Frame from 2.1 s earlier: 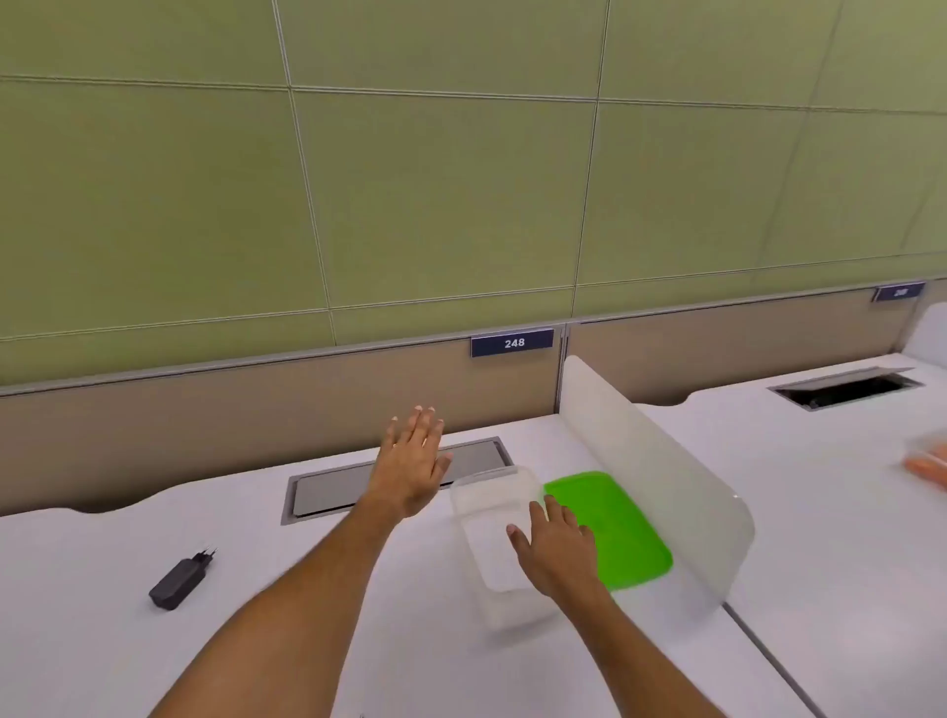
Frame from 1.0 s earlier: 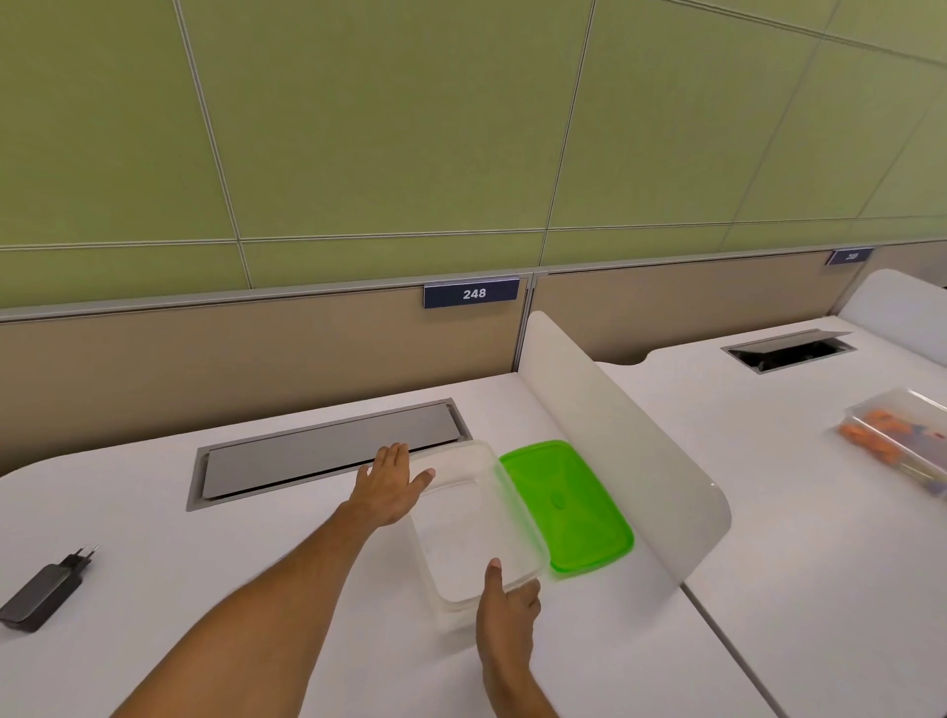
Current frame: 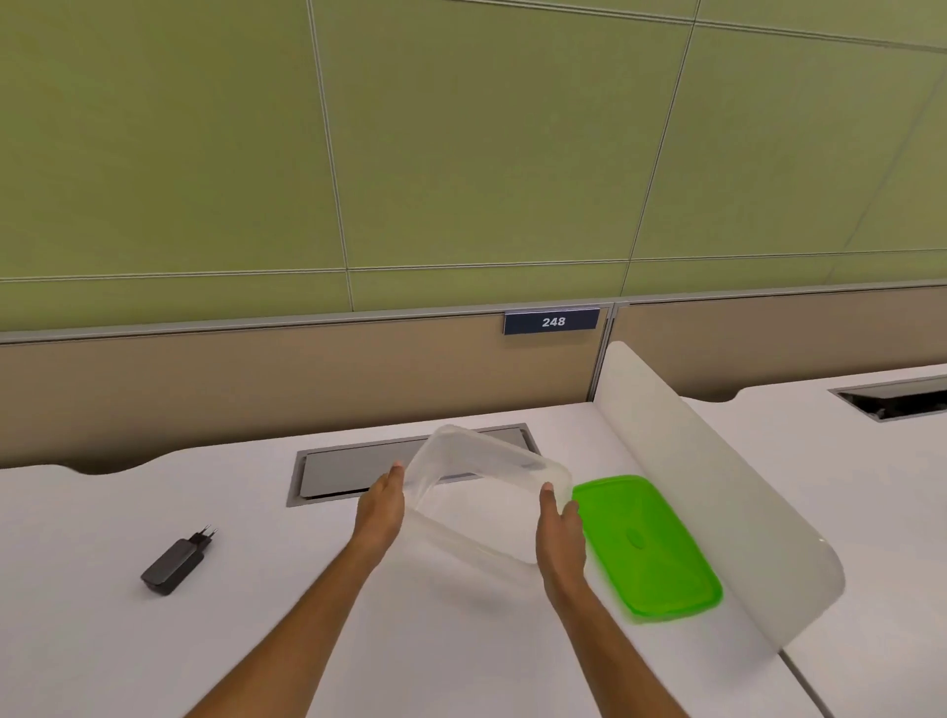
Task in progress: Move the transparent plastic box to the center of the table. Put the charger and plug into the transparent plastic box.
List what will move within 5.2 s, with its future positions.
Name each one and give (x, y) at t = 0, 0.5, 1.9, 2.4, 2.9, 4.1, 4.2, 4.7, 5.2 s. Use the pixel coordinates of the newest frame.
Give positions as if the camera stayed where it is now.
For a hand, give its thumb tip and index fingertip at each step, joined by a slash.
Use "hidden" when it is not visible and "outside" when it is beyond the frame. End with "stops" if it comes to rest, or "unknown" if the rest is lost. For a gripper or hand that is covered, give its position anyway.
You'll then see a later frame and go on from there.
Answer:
transparent plastic box: (481, 500) (410, 517) (414, 535) stops
white square charger: hidden hidden outside outside outside (348, 567) (351, 549) (401, 539) (406, 551)
left hand: (393, 465)/(400, 479) (309, 512)/(338, 530) (298, 597)/(302, 597) (275, 690)/(258, 672) outside outside/(136, 693) (188, 714)/(167, 677) (274, 681)/(242, 649) (270, 695)/(242, 665)
right hand: (548, 484)/(570, 496) (484, 468)/(489, 470) (402, 555)/(418, 508) outside outside (357, 608)/(336, 531) (366, 584)/(351, 510) (406, 571)/(402, 514) (407, 574)/(406, 528)

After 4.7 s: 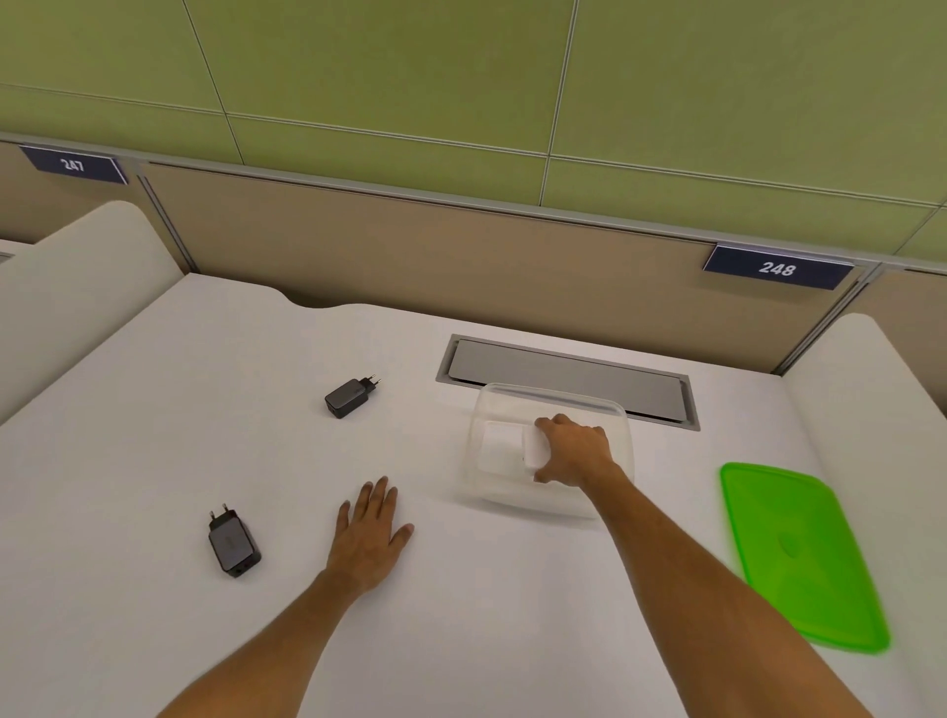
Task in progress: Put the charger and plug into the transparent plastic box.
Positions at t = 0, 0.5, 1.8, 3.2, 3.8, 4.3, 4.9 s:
white square charger: (536, 449) (533, 458) (505, 460) stops
black plug adapter: (232, 542) (232, 542) (227, 543) (351, 398) (546, 417) (579, 453) (564, 452)
right hand: (535, 479)/(541, 426) (532, 481)/(540, 439) (233, 551)/(224, 528) (347, 413)/(361, 388) (546, 421)/(561, 417) (580, 451)/(593, 450) (573, 418)/(572, 411)

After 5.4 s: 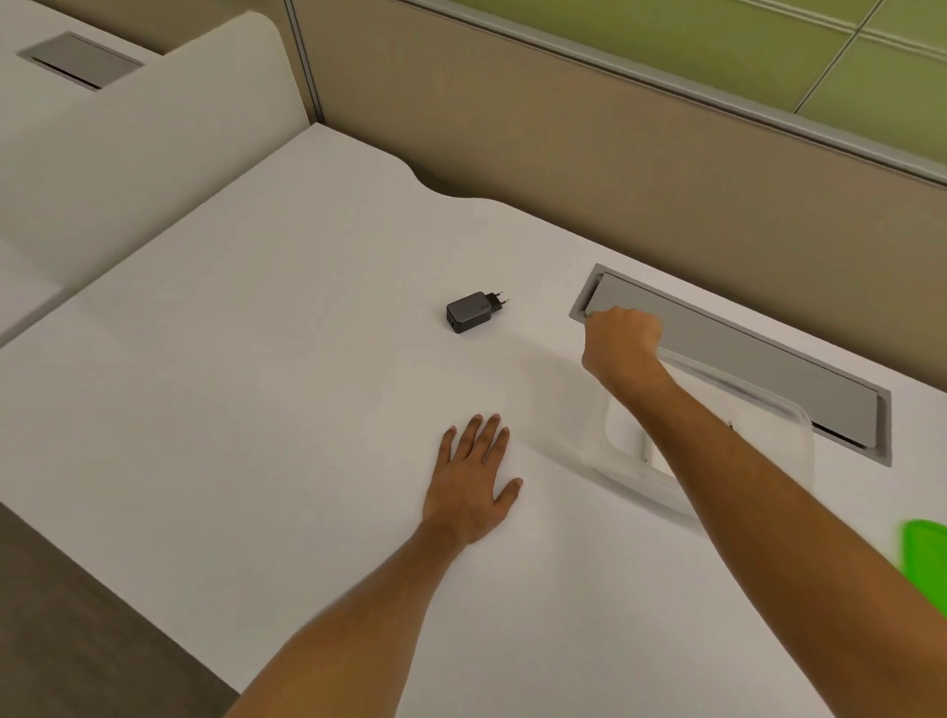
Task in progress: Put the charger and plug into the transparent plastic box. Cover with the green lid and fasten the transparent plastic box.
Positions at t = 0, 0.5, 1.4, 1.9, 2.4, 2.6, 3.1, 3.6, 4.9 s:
green plastic lid: (929, 563) (929, 563) (929, 563) (929, 563) (929, 563) (929, 563) (929, 563) (929, 563) outside
black plug adapter: (472, 311) (472, 311) (470, 329) (597, 312) (627, 415) (616, 422) (611, 427) (627, 436) (627, 436)
left hand: (516, 475)/(500, 426) (516, 475)/(499, 425) (515, 474)/(498, 424) (515, 475)/(499, 426) (515, 477)/(501, 428) (514, 477)/(500, 428) (513, 478)/(500, 429) (514, 478)/(498, 428) (548, 462)/(533, 410)
right hand: (614, 348)/(603, 350) (515, 327)/(502, 306) (482, 338)/(484, 314) (592, 330)/(615, 310) (617, 399)/(647, 389) (609, 410)/(634, 402) (610, 403)/(628, 398) (741, 410)/(737, 413) outside

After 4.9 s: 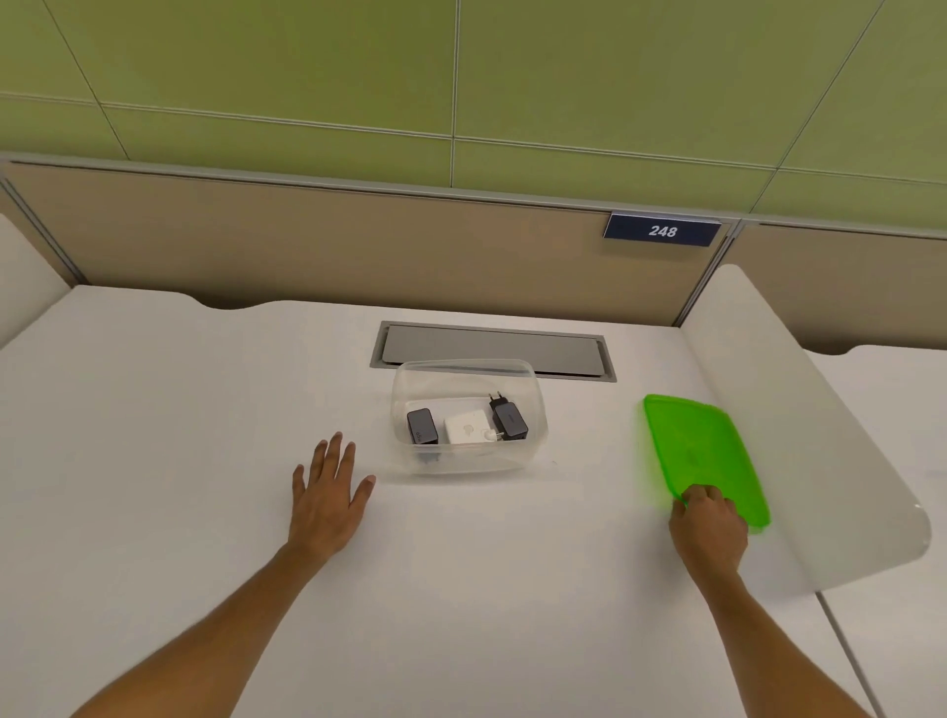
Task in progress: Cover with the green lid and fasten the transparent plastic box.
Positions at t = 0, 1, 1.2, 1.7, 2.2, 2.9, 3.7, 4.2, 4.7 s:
green plastic lid: (704, 457) (573, 340) (498, 353) (460, 367) (462, 391) stops
left hand: (366, 475)/(347, 443) (408, 398)/(388, 373) (412, 385)/(406, 369) (392, 381)/(383, 375) (410, 403)/(386, 399) (399, 419)/(396, 427) (408, 368)/(396, 369) (405, 348)/(399, 373) (403, 350)/(409, 368)
right hand: (685, 512)/(690, 509) (644, 287)/(637, 285) (589, 290)/(589, 295) (522, 339)/(534, 323) (515, 372)/(530, 356) (515, 375)/(538, 361) (517, 383)/(542, 368) (512, 380)/(537, 371) (518, 366)/(529, 361)

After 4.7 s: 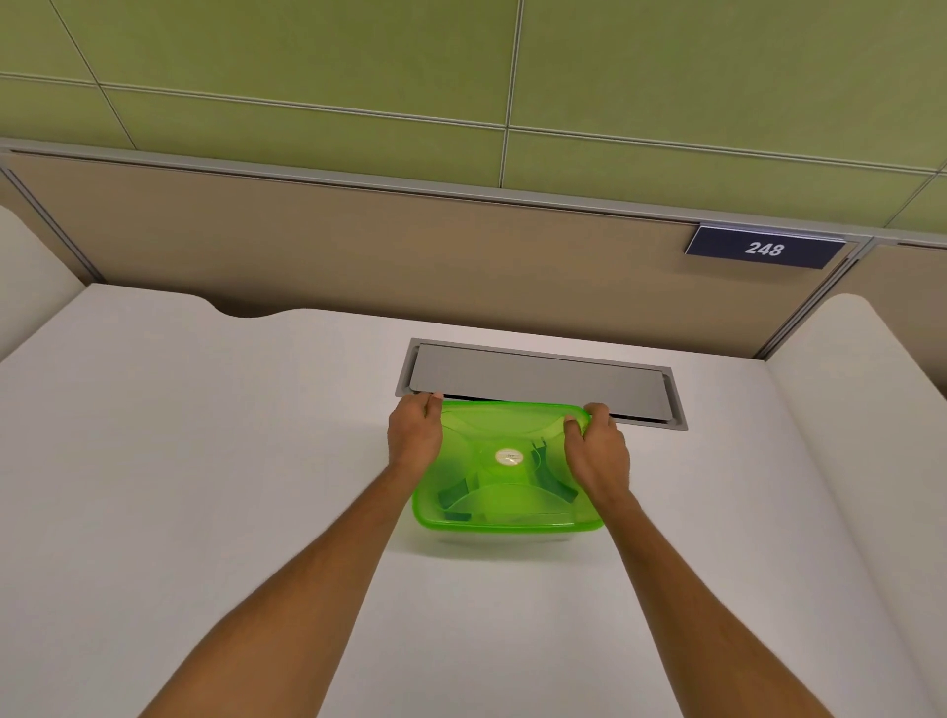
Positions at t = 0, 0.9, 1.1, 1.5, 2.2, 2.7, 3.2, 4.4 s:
left hand: (434, 394)/(441, 414) (440, 394)/(443, 421) (441, 393)/(444, 415) (443, 395)/(435, 423) (432, 397)/(427, 411) (424, 407)/(422, 412) (419, 381)/(415, 412) (420, 464)/(409, 490)
right hand: (573, 421)/(587, 411) (580, 394)/(577, 411) (583, 393)/(577, 413) (585, 396)/(578, 421) (589, 394)/(581, 420) (587, 394)/(580, 420) (582, 381)/(582, 425) (610, 450)/(598, 482)

